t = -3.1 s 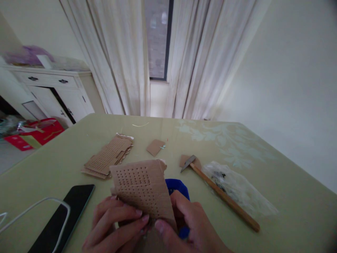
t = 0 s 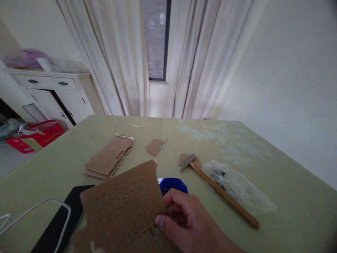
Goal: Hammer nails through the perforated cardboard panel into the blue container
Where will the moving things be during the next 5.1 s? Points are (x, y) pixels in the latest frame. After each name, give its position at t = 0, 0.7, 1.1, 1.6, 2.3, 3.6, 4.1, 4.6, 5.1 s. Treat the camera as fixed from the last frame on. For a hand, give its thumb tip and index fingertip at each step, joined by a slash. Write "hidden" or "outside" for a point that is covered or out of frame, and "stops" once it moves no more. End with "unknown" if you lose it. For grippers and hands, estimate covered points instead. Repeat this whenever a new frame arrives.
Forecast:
large perforated cardboard panel: (126, 218) (134, 205) (176, 177) (176, 197) (172, 195) (173, 201) (174, 203) stops
steel nail: hidden hidden (129, 181) (120, 189) (104, 201) stops
steel nail: hidden hidden (130, 179) (120, 186) (105, 198) stops
right hand: (150, 223)/(158, 219) (150, 232)/(158, 225) (187, 172)/(188, 172) (188, 187)/(185, 188) (186, 188)/(180, 194) (187, 189)/(185, 193) (186, 188)/(186, 195) (185, 190)/(190, 198) (185, 191)/(190, 197)

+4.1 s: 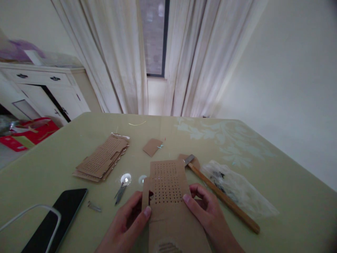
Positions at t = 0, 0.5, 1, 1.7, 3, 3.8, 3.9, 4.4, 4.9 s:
steel nail: (94, 209) (94, 209) (94, 209) hidden (111, 186) (151, 201) (151, 200) (153, 203) (154, 204)
left hand: (151, 204)/(155, 194) (153, 207)/(156, 195) (152, 206)/(156, 194) (101, 190)/(94, 205) (110, 189)/(109, 194) (147, 199)/(149, 202) (148, 199)/(150, 202) (149, 202)/(152, 203) (149, 202)/(153, 205)
right hand: (184, 193)/(184, 199) (182, 194)/(188, 202) (183, 196)/(188, 201) (209, 173)/(209, 179) (200, 182)/(199, 174) stops

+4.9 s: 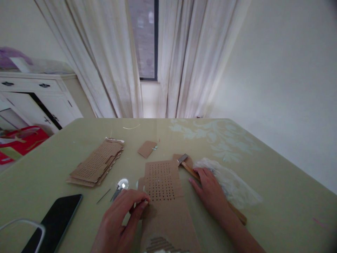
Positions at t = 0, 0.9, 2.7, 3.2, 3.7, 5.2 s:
wooden-handled hammer: (208, 185) (206, 195) (204, 202) (209, 196) (218, 194) (215, 193)
steel nail: (104, 196) (104, 196) (104, 196) hidden hidden (153, 199)
left hand: (143, 201)/(147, 204) (147, 203)/(153, 205) (152, 216)/(150, 197) (125, 194)/(126, 184) unknown
right hand: (192, 178)/(192, 171) (194, 191)/(193, 194) (182, 202)/(183, 207) (187, 196)/(189, 202) (192, 193)/(195, 198) (189, 193)/(191, 201)

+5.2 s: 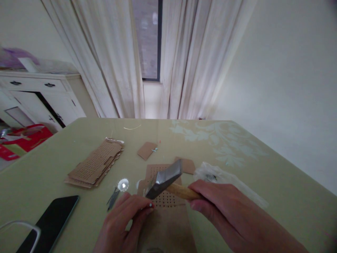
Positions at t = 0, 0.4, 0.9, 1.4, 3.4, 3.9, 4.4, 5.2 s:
wooden-handled hammer: (216, 204) (213, 210) (215, 214) (214, 212) (221, 208) (221, 207) (221, 208) (221, 211)
steel nail: hidden hidden hidden hidden (148, 199) (153, 202) (154, 202) (157, 205)
left hand: (146, 207)/(151, 210) (147, 207)/(151, 213) (151, 210)/(153, 216) (156, 222)/(154, 205) (146, 201)/(149, 201) (152, 206)/(155, 206) (153, 206)/(157, 208) (152, 206)/(157, 212)
right hand: (188, 201)/(191, 209) (188, 208)/(189, 216) (188, 213)/(188, 218) (188, 211)/(187, 215) (193, 204)/(194, 210) (192, 205)/(195, 209) (193, 204)/(195, 209) (192, 207)/(194, 215)

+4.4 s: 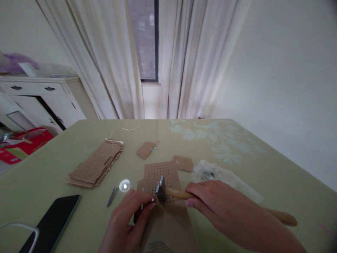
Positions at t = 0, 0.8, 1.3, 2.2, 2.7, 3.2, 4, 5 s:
wooden-handled hammer: (217, 202) (215, 205) (217, 206) (215, 207) (224, 204) (225, 204) stops
steel nail: (153, 200) (156, 202) (157, 204) (158, 205) (159, 205) (159, 205) hidden hidden
steel nail: hidden hidden hidden hidden hidden (117, 189) (157, 198) (159, 199)
left hand: (151, 203)/(155, 204) (151, 203)/(155, 208) (153, 204)/(156, 209) (161, 217)/(159, 199) (119, 186)/(116, 191) (114, 192)/(113, 197) (156, 201)/(157, 201) (158, 201)/(160, 202)
right hand: (190, 199)/(192, 205) (188, 202)/(190, 210) (190, 203)/(192, 212) (190, 206)/(192, 211) (194, 201)/(196, 207) unknown

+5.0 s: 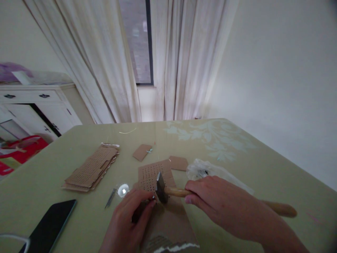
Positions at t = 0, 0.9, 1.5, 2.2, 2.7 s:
wooden-handled hammer: (217, 197) (215, 206) (216, 198) (214, 202) (217, 199)
steel nail: (153, 197) (156, 199) (158, 200) (158, 202) (158, 203)
left hand: (153, 200)/(155, 201) (152, 204)/(153, 211) (155, 203)/(156, 207) (156, 204)/(158, 207) (157, 206)/(159, 208)
right hand: (187, 198)/(191, 204) (186, 208)/(189, 214) (187, 196)/(189, 203) (185, 200)/(188, 207) (187, 199)/(190, 206)

